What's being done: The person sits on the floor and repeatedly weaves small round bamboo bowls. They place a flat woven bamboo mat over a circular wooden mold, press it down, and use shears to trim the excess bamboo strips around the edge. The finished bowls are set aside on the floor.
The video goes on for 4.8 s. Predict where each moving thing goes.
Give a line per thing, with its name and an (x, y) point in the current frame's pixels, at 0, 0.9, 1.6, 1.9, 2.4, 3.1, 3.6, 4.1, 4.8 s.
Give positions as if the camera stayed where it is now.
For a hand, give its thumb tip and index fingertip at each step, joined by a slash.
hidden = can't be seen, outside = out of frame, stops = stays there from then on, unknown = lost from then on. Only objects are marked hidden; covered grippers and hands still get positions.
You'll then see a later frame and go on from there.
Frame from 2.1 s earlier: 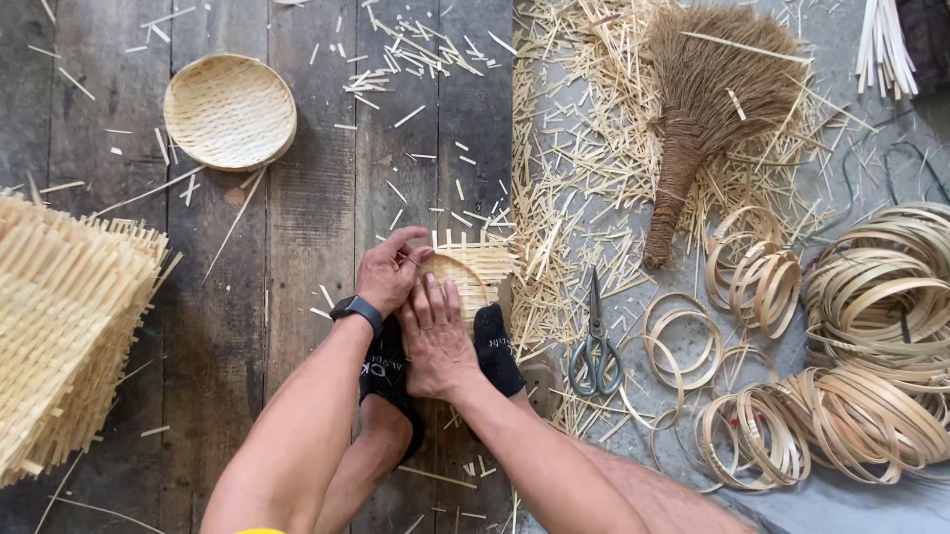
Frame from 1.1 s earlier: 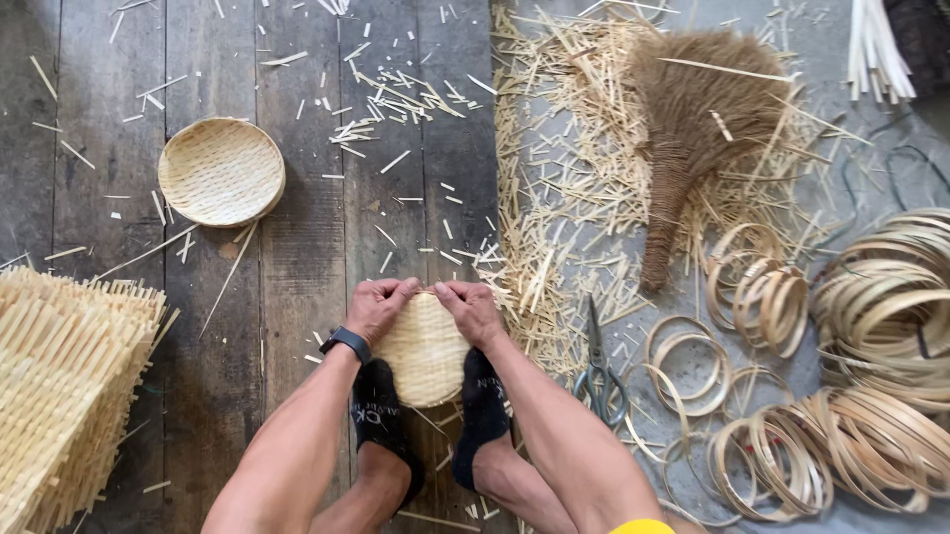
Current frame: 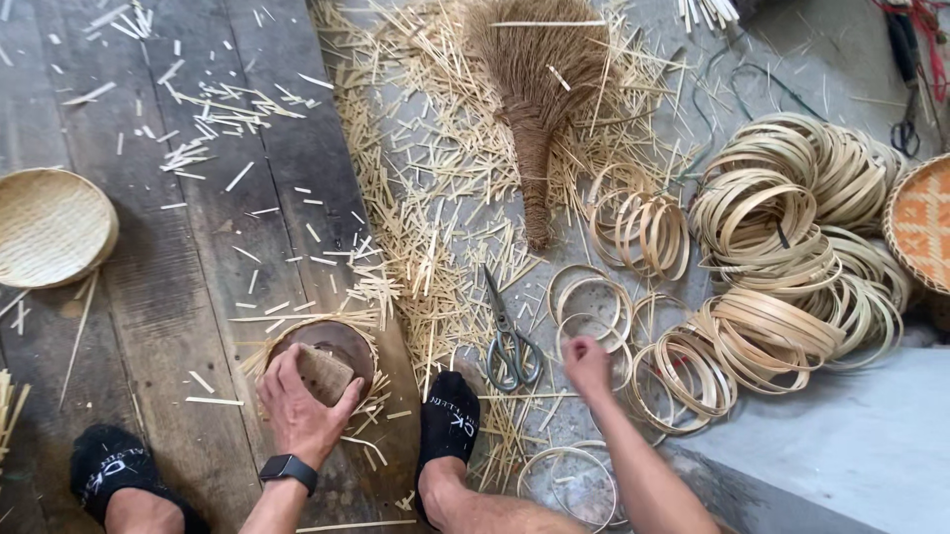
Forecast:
metal shears: (506, 338) (492, 327) (428, 366) (432, 342) (432, 319) (435, 316) (426, 315) (428, 310) (419, 317)
round wooden mold with block handle: (325, 365) (337, 347) (345, 347) (357, 354) (355, 353) (339, 349) (340, 352) (337, 353) (331, 354)
round woven bamboo bowl: (325, 371) (337, 347) (345, 347) (356, 356) (352, 355) (336, 351) (339, 354) (335, 356) (329, 354)
left hand: (357, 384)/(293, 345) (379, 376)/(299, 331) (369, 371)/(316, 323) (377, 380)/(335, 326) (366, 383)/(339, 318) (381, 376)/(315, 325) (364, 380)/(316, 323) (348, 397)/(324, 324) (362, 378)/(313, 327)
right hand: (564, 343)/(567, 343) (504, 341)/(506, 330) (411, 388)/(428, 400) (438, 365)/(463, 337) (446, 326)/(461, 313) (459, 314)/(467, 312) (456, 318)/(460, 311) (458, 314)/(469, 314) (439, 331)/(457, 308)

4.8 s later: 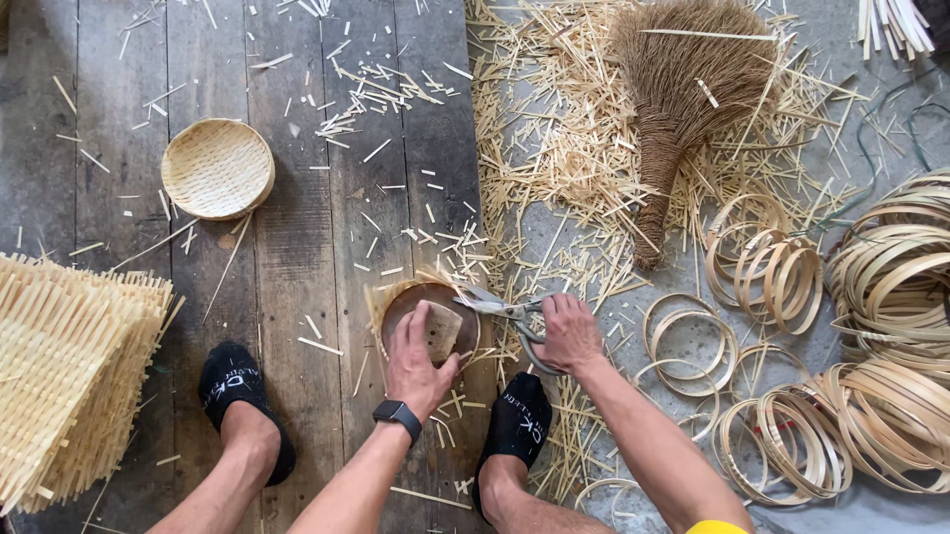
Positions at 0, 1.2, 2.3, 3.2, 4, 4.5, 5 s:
metal shears: (514, 311) (516, 316) (508, 309) (569, 293) stops
round wooden mold with block handle: (432, 328) (436, 335) (439, 336) (453, 350) (458, 356) (457, 342) (468, 339)
round woven bamboo bowl: (430, 328) (435, 336) (439, 337) (455, 343) (458, 356) (457, 341) (451, 322)
left hand: (455, 358)/(422, 300) (463, 371)/(450, 305) (463, 372)/(450, 304) (448, 301)/(443, 295) (422, 343)/(414, 335) (432, 368)/(438, 364) (434, 353)/(431, 333)
right hand: (530, 330)/(553, 311) (545, 318)/(549, 317) (524, 325)/(545, 306) (490, 325)/(493, 317) (498, 346)/(499, 343) (489, 360)/(486, 364) (503, 344)/(497, 335)

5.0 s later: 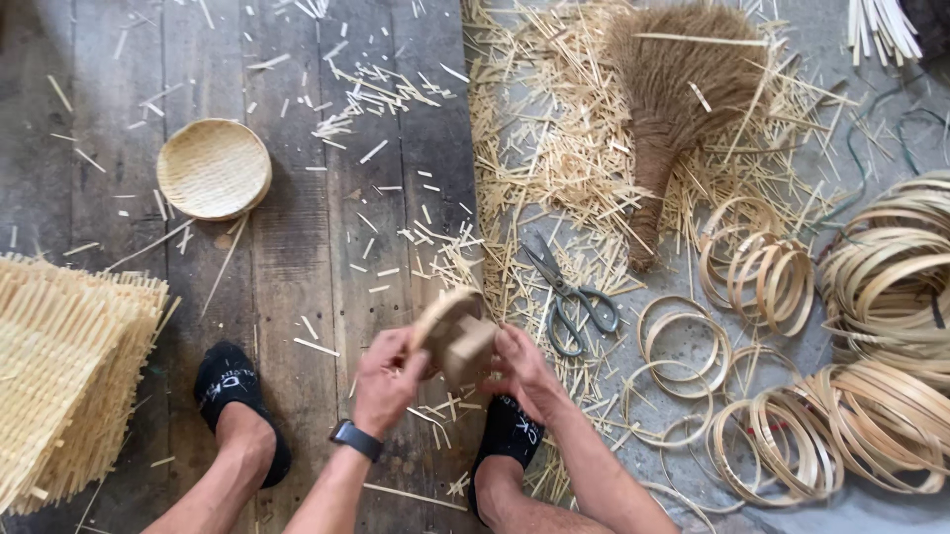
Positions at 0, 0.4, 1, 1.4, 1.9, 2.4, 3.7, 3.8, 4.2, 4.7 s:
round wooden mold with block handle: (460, 340) (456, 377) (476, 379) (475, 392) (501, 397) (482, 390) (397, 340) (397, 340) hidden hidden
round woven bamboo bowl: (444, 322) (457, 338) (366, 332) (266, 218) (188, 166) (193, 160) stops
woven bamboo mat: hidden hidden hidden hidden hidden hidden outside (173, 309) (386, 334) (402, 317)
left hand: (426, 354)/(423, 334) (457, 340)/(456, 316) (417, 372)/(402, 344) (279, 279)/(292, 255) (227, 217)/(231, 205) (260, 226)/(235, 198) (73, 343)/(55, 325) (282, 338)/(285, 307) (372, 350)/(335, 317) (363, 332)/(355, 322)
right hand: (495, 344)/(489, 336) (465, 346)/(445, 362) (499, 382)/(480, 372) (500, 397)/(490, 373) (530, 404)/(523, 370) (512, 395)/(501, 369) (485, 348)/(469, 348) (498, 334)/(462, 338) (459, 333)/(459, 317) (472, 323)/(478, 306)

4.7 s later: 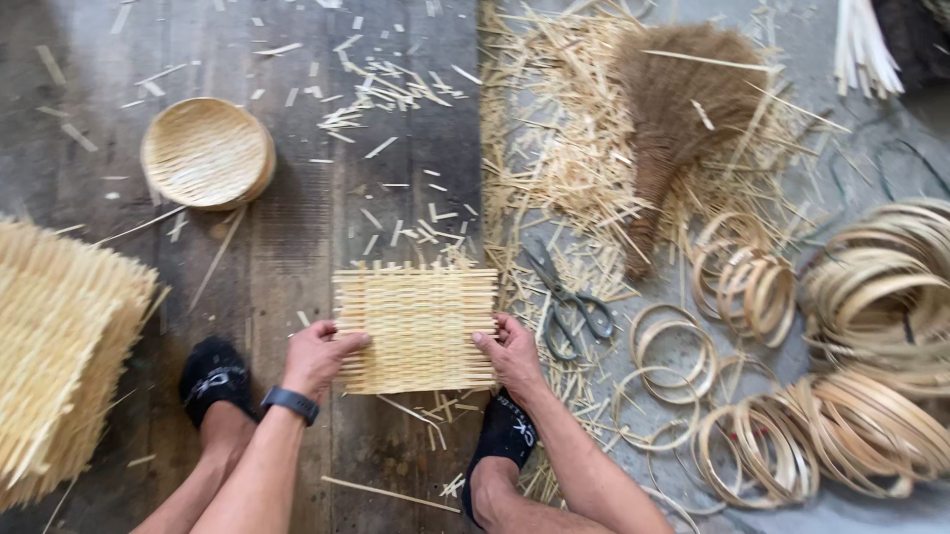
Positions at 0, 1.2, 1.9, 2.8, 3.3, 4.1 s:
thin bamboo hoop: hidden (592, 304) (515, 386) (471, 295) (466, 476) (424, 317)
left hand: (364, 338)/(354, 327) (518, 340)/(514, 329) (461, 323)/(442, 363) (373, 345)/(405, 295) (382, 311)/(430, 411) (311, 287)/(339, 309)
right hand: (476, 334)/(482, 316) (653, 312)/(653, 312) (552, 308)/(582, 348) (583, 262)/(555, 255) (426, 428)/(415, 407) (541, 290)/(498, 312)

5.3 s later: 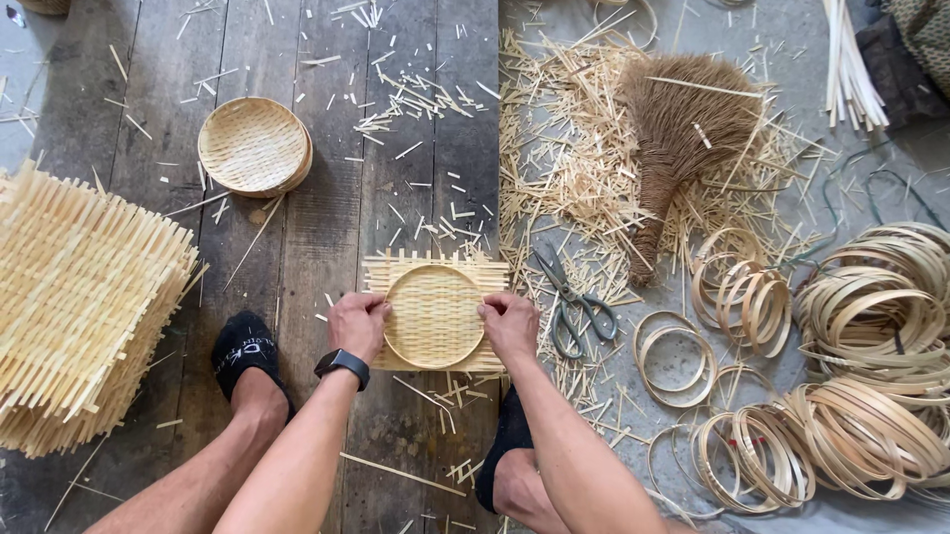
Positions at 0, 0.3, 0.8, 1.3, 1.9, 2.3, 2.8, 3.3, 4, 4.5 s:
thin bamboo hoop: (433, 316) (435, 313) (435, 314) (434, 317) (445, 327) stops
left hand: (386, 305)/(382, 296) (388, 303)/(381, 294) (384, 303)/(383, 295) (387, 305)/(380, 297) (450, 279)/(448, 271) stops
right hand: (482, 306)/(486, 298) (483, 305)/(488, 299) (484, 308)/(488, 301) (482, 312)/(487, 305) (446, 372)/(448, 376) (445, 372)/(451, 358) (440, 374)/(432, 388) (439, 367)/(434, 380) (444, 376)/(441, 376) (444, 376)/(444, 364)

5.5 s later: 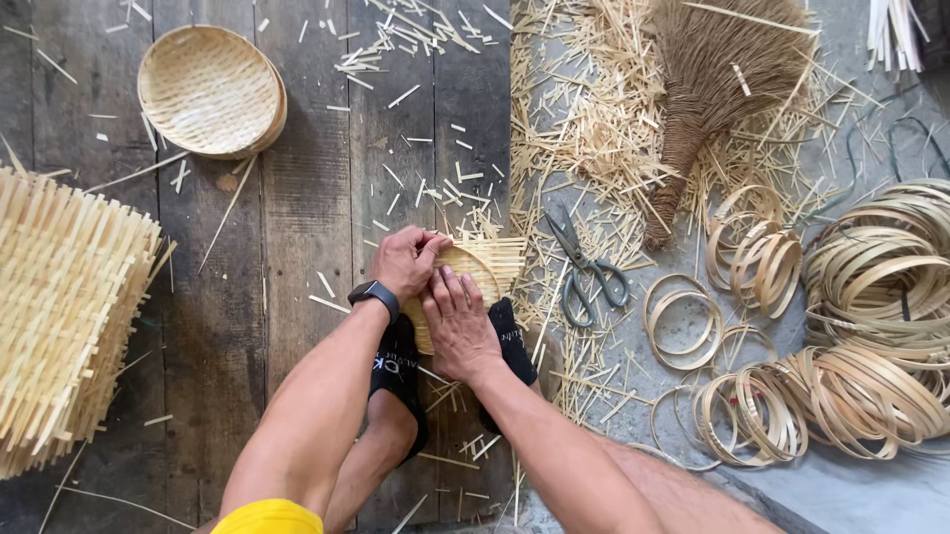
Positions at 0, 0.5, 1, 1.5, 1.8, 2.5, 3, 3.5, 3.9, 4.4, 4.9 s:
metal shears: (582, 267) (582, 267) (582, 267) (582, 267) (582, 267) (573, 276) (579, 280) (598, 281) (598, 281) (573, 289) (561, 299)
round wooden mold with block handle: hidden hidden hidden hidden (438, 246) (460, 316) (483, 308) (486, 330) (489, 329) (506, 312) (491, 308)
woven bamboo mat: (463, 288) (441, 307) (449, 303) (446, 307) (456, 272) (454, 318) (479, 309) (487, 322) (488, 320) (504, 310) (491, 306)
thin bamboo hoop: (453, 297) (441, 307) (449, 303) (446, 307) (456, 272) hidden hidden hidden hidden hidden hidden
left hand: (442, 240)/(439, 240) (438, 240)/(434, 244) (406, 228)/(406, 229) (412, 249)/(412, 267) (443, 292)/(423, 275) (486, 324)/(428, 278) (495, 304)/(444, 271) (474, 302)/(467, 284) (476, 293)/(468, 270) (521, 345)/(524, 284) (512, 339)/(485, 275)
right hand: (441, 338)/(427, 282) (448, 242)/(448, 257) (434, 235)/(438, 252) (448, 228)/(446, 235) (642, 261)/(647, 266) (578, 311)/(596, 286) (569, 303)/(573, 287) (501, 304)/(503, 277) (503, 295)/(505, 274) (571, 328)/(583, 308) (551, 323)/(578, 301)

